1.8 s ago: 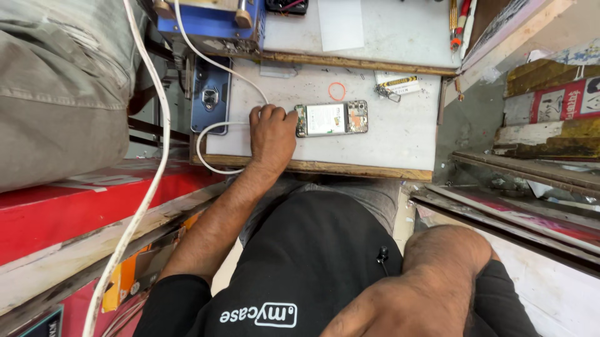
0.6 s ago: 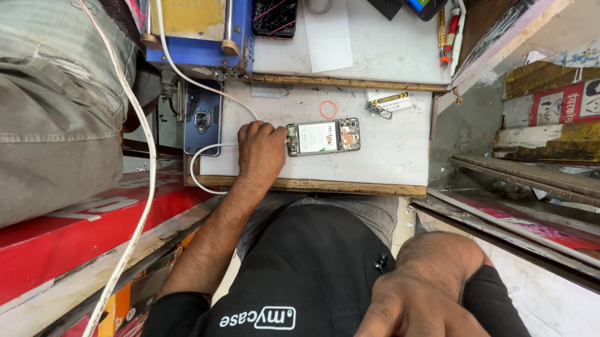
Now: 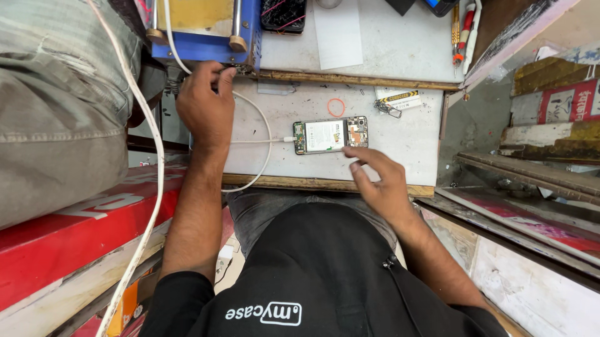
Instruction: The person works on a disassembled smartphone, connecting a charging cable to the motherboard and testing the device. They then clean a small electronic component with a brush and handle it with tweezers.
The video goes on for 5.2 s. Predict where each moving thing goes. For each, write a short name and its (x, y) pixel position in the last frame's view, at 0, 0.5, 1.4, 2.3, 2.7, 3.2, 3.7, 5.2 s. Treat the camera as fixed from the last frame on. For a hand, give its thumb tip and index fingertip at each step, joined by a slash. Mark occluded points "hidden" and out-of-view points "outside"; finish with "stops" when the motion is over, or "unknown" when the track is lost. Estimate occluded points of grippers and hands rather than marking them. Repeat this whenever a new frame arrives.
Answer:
disassembled smartphone: (330, 135) (335, 127) (347, 115) (357, 106) (366, 94) (365, 82) (363, 92) (357, 85)
white charging cable: (255, 180) (204, 120) stops
left hand: (232, 71)/(219, 70) (311, 152)/(309, 114) (317, 143)/(313, 106) (322, 138)/(317, 102) (326, 125)/(323, 95) (321, 95)/(326, 89) (322, 104)/(322, 87) (312, 40)/(316, 20)
right hand: (353, 165)/(348, 149) (402, 186)/(397, 162) outside (369, 157)/(359, 129) (386, 123)/(384, 98) (398, 97)/(392, 82) (379, 98)/(388, 88) (383, 84)/(372, 84)

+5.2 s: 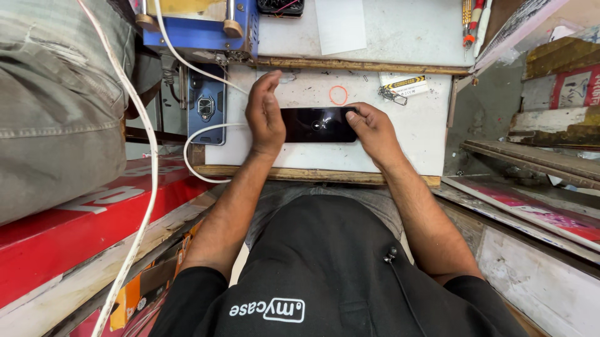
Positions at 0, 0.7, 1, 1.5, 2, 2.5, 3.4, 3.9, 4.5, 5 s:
disassembled smartphone: (317, 124) (327, 112) (322, 114) (314, 116) (312, 116) (311, 116) (323, 110) (327, 113) (328, 121) (330, 120)
left hand: (278, 88)/(283, 67) (298, 117)/(305, 113) (306, 135)/(310, 121) (298, 146)/(290, 109) (290, 143)/(288, 116) (301, 143)/(301, 116) (312, 137)/(302, 110) (307, 123)/(299, 108) (307, 132)/(308, 125) (317, 135)/(308, 110)
right hand: (348, 114)/(339, 112) (360, 126)/(349, 113) (361, 130)/(352, 117) (342, 135)/(338, 122) (340, 134)/(336, 121) (337, 134)/(332, 123) (353, 121)/(373, 95) (348, 122)/(346, 107) (351, 124)/(349, 109) (353, 121)/(350, 111)

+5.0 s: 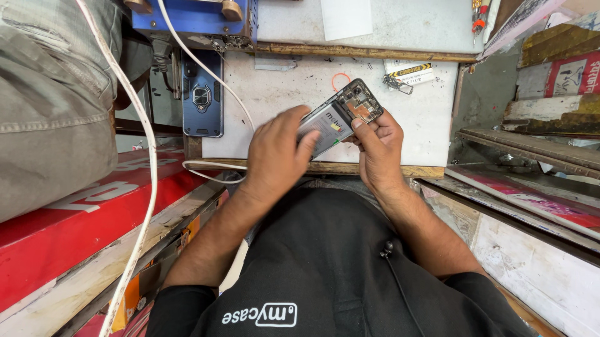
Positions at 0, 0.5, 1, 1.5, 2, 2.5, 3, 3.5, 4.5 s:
disassembled smartphone: (334, 120) (323, 98) (315, 114) (336, 105) (333, 105) (321, 89) (332, 104) (297, 87) (335, 142)
white charging cable: (189, 169) (269, 200) (266, 199) (262, 198) (266, 196) (278, 197) (269, 198) (265, 195) (271, 189)
orange rubber band: (341, 81) (341, 81) (341, 81) (341, 81) (341, 81) (341, 81) (352, 73) (361, 67) hidden
left hand: (321, 136)/(311, 111) (311, 109)/(330, 86) (288, 100)/(332, 113) (283, 104)/(274, 73) (299, 81)/(319, 68) (370, 87)/(390, 64) (312, 118)/(311, 109) (280, 104)/(283, 99) (315, 142)/(327, 139)
right hand: (357, 121)/(354, 110) (372, 117)/(357, 106) (333, 125)/(326, 116) (349, 111)/(344, 104) (343, 116)/(341, 105) (334, 120)/(333, 106) (344, 113)/(341, 103) (354, 85)/(357, 81) (375, 84)/(351, 96)

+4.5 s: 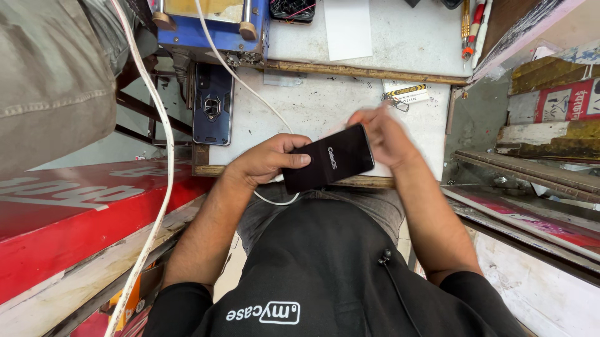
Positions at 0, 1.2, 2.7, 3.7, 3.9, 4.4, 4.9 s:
disassembled smartphone: (327, 159) (320, 155) (324, 111) (355, 131) (341, 129) (328, 116) (287, 121)
white charging cable: (267, 201) (260, 207) (283, 198) (235, 201) (219, 208) (245, 185) (246, 194)
orange rubber band: hidden (313, 157) (316, 124) (349, 138) (337, 136) (318, 125) (279, 130)
left hand: (309, 159)/(320, 157) (306, 154)/(313, 156) (317, 138)/(304, 115) (187, 149)/(185, 145) (174, 147)/(171, 135) (312, 163)/(305, 134) (256, 143)/(266, 132)
right hand: (364, 109)/(343, 119) (391, 127)/(343, 127) (335, 136)/(330, 114) (346, 155)/(341, 108) (334, 151)/(327, 106) (315, 129)/(318, 108) (306, 152)/(304, 124)

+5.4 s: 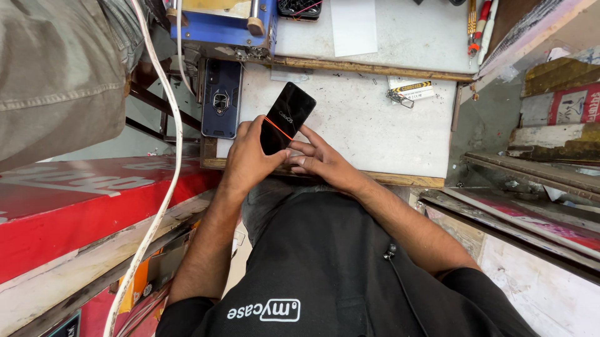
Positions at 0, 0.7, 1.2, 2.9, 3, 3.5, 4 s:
disassembled smartphone: (286, 119) (275, 112) (272, 120) stops
orange rubber band: (278, 128) (269, 117) (271, 126) stops
small black electronic component: (400, 98) (404, 96) (359, 125) (367, 121) (368, 122) (366, 127) (363, 126)
clear spray bottle: hidden hidden hidden (339, 6) (321, 60) (312, 132) (319, 148)
left hand: (284, 153)/(266, 117) (281, 139)/(247, 105) (257, 103)/(245, 90) (364, 9)/outside (343, 73)/(318, 22) (331, 153)/(310, 107) (332, 165)/(325, 125)
right hand: (301, 158)/(297, 125) (399, 103)/(409, 86) (353, 128)/(357, 124) (382, 102)/(369, 96) (385, 100)/(369, 95) (374, 117)/(372, 91) (375, 116)/(373, 95)

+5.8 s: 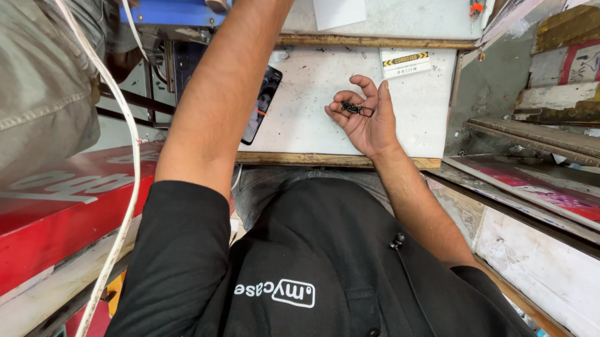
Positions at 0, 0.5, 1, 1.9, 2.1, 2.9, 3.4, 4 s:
disassembled smartphone: (263, 105) (263, 105) (250, 96) (240, 101) stops
orange rubber band: (261, 113) (261, 113) (256, 109) (239, 105) stops
white toothbrush: (487, 13) (487, 13) (487, 13) (487, 13) (487, 13) outside outside (305, 134)
right hand: (387, 76)/(353, 77) (385, 81)/(353, 83) (379, 83)/(349, 86) (391, 80)/(358, 78) (381, 77)/(348, 73) (366, 80)/(341, 75) (374, 73)/(339, 73) (362, 99)/(359, 79)

